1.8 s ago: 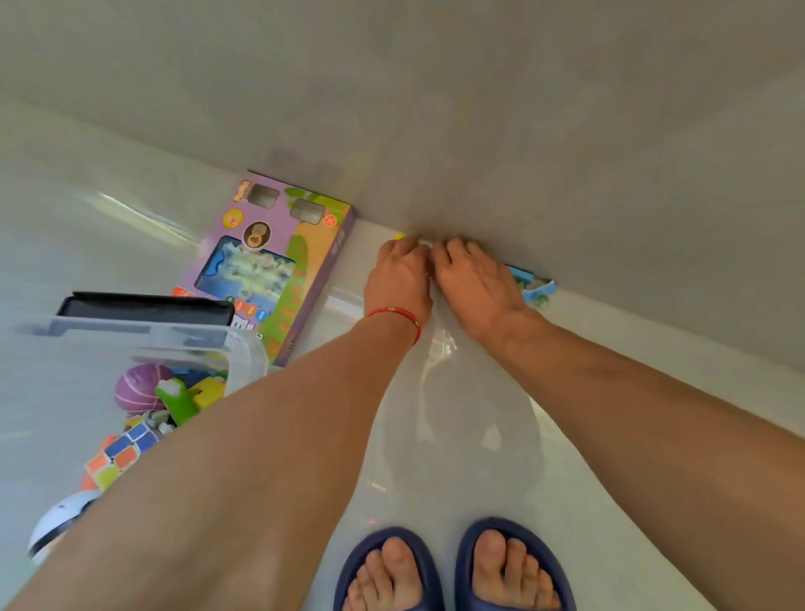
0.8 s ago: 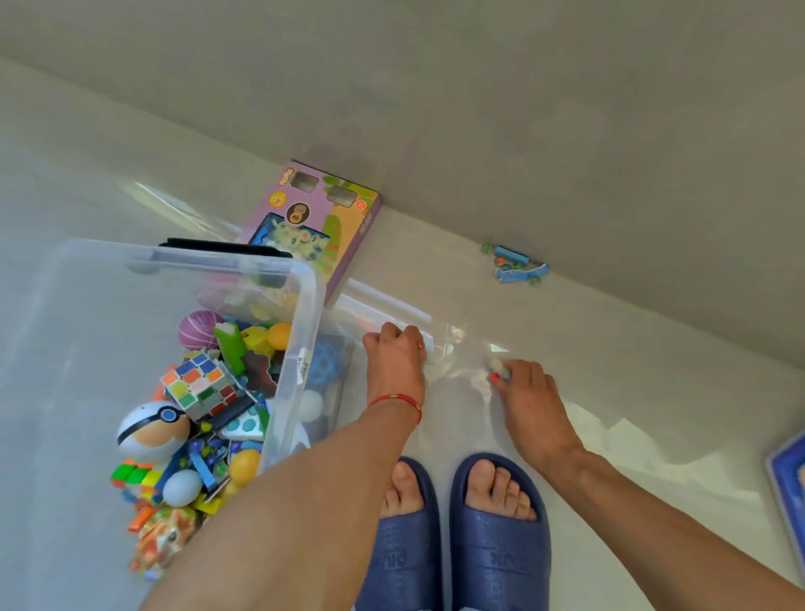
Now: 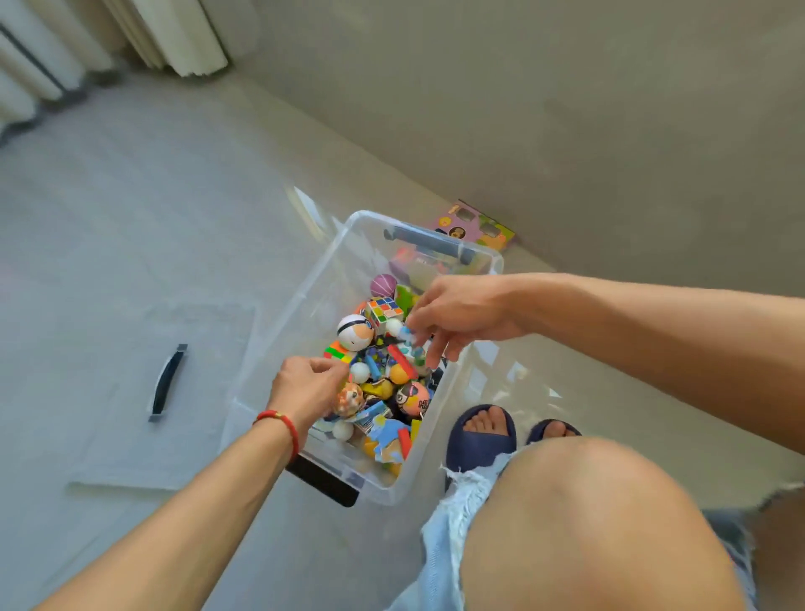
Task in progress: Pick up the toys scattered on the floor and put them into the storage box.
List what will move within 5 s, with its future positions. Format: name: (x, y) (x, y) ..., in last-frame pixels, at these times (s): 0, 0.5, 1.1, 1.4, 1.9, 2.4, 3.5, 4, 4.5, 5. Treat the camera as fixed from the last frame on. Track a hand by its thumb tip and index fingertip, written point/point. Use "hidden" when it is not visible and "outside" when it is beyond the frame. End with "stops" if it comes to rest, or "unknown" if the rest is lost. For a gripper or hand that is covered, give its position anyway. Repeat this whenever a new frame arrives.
flat blue toy piece: (612, 308) (612, 308) (612, 308) (606, 309) (613, 317) (621, 339) (627, 323) (597, 308) (634, 361) (559, 265)
light blue toy block: (605, 295) (605, 295) (605, 295) (605, 295) (605, 295) (605, 295) (605, 295) (597, 295) (616, 373) (526, 258)
left hand: (350, 367)/(354, 376) (471, 343)/(487, 331) (579, 309)/(582, 298) (588, 314)/(591, 301) (583, 331)/(590, 331) (597, 304)/(592, 290) (576, 297)/(573, 295) (584, 287)/(581, 297) (587, 298)/(572, 299) (473, 259)/(468, 274)
right hand: (414, 323)/(419, 340) (537, 306)/(523, 314) (626, 340)/(639, 319) (607, 324)/(622, 310) (603, 333)/(605, 317) (617, 341)/(623, 345) (633, 319)/(625, 323) (601, 314)/(612, 300) (620, 362)/(620, 375) (528, 255)/(516, 272)

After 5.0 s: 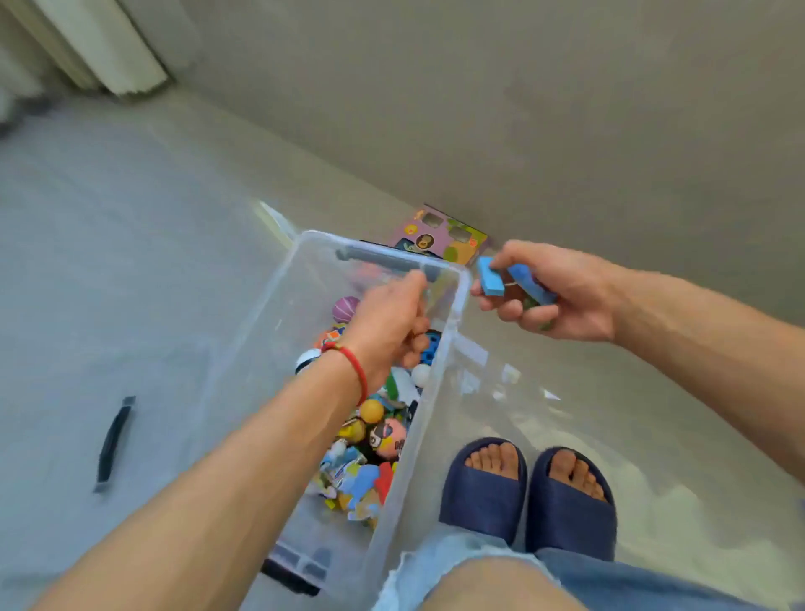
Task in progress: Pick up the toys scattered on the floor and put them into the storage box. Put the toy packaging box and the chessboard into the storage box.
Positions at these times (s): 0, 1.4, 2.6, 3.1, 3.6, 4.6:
clear plastic storage box: (337, 409) (362, 391) (373, 378) stops
purple toy packaging box: (434, 242) (428, 241) (412, 213) (403, 73) (273, 371) (352, 414)
left hand: (427, 284)/(423, 305) (395, 233)/(398, 244) (399, 231)/(398, 206) (391, 189)/(359, 182) (236, 357)/(239, 373) (382, 464)/(376, 383)
right hand: (493, 274)/(480, 297) (443, 290)/(447, 292) (414, 228)/(429, 229) (448, 103)/(461, 54) (372, 322)/(372, 317) (382, 335)/(377, 336)

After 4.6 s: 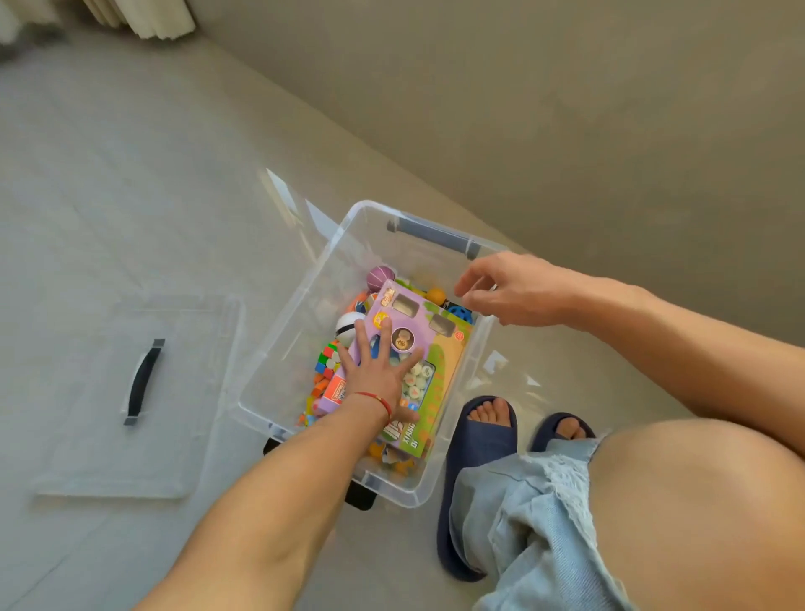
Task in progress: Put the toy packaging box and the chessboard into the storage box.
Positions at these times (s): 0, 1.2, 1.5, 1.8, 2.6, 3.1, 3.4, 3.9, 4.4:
purple toy packaging box: (402, 365) hidden hidden hidden (392, 450) (392, 450) (392, 450) (392, 450) hidden
blue hexagonal chessboard: hidden outside outside outside (368, 277) (380, 341) (382, 341) (383, 347) (387, 338)
left hand: (418, 413)/(417, 344) outside outside outside (331, 307)/(318, 286) (355, 377)/(331, 385) (394, 349)/(379, 297) (391, 366)/(381, 308) (169, 464)/(170, 443)
right hand: (468, 290)/(457, 293) outside outside outside (508, 274)/(511, 293) (473, 293)/(476, 294) (407, 316)/(415, 315) (421, 326)/(428, 329) (245, 430)/(211, 411)

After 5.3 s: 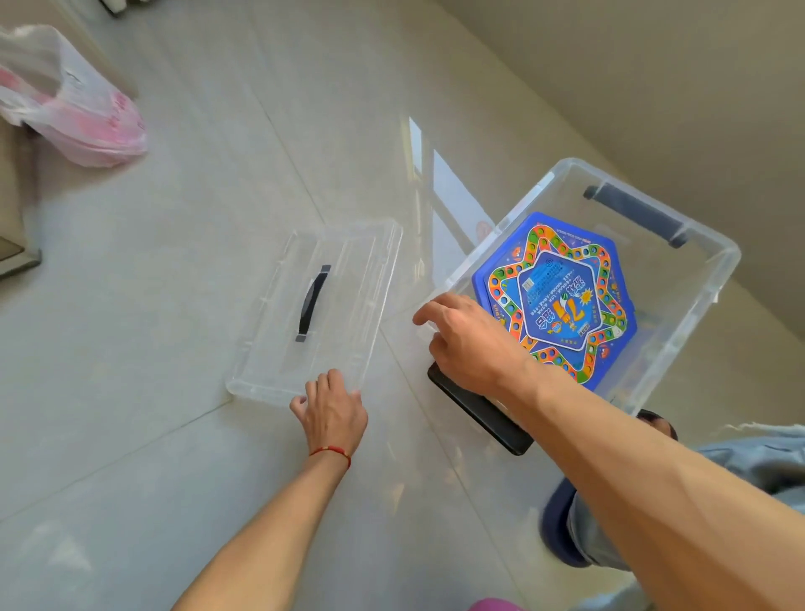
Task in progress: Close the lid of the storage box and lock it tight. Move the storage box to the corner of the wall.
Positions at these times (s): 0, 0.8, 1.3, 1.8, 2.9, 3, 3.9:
clear plastic storage box: (579, 302) (579, 302) (579, 302) (579, 302) (606, 305) (620, 303) (640, 298)
clear lid with black handle: (314, 309) (552, 278) (547, 295) (546, 301) (559, 310) (577, 302) (589, 280)
left hand: (353, 398)/(345, 394) (594, 434)/(572, 420) (612, 335)/(607, 287) (620, 317)/(613, 275) (620, 336)/(619, 289) (619, 336)/(629, 293) (491, 277)/(459, 283)
right hand: (442, 334)/(418, 316) (743, 291)/(722, 292) (676, 335)/(647, 304) (716, 252)/(695, 243) (672, 202)/(695, 216) (703, 220)/(727, 238) (756, 276)/(772, 276)

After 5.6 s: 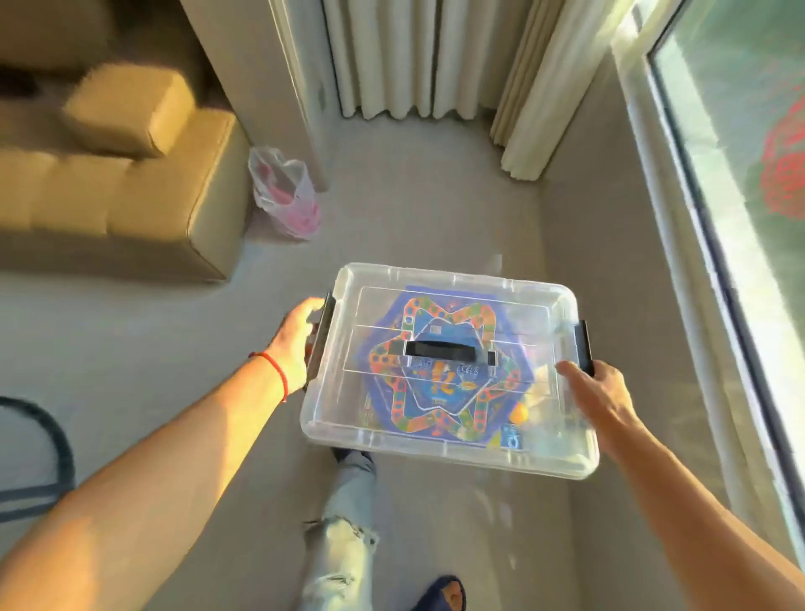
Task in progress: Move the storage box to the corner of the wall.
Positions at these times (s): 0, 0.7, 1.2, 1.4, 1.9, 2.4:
clear plastic storage box: (449, 374) (390, 92) outside outside (374, 68) (362, 114)
clear lid with black handle: (449, 359) (387, 67) outside outside (371, 58) (360, 104)
left hand: (330, 298)/(336, 320) (298, 17)/(302, 53) outside/(308, 2) outside (357, 82)/(361, 90) (351, 129)/(355, 133)
right hand: (560, 365)/(568, 381) (463, 57)/(473, 81) outside outside (378, 33)/(379, 33) (369, 79)/(364, 73)

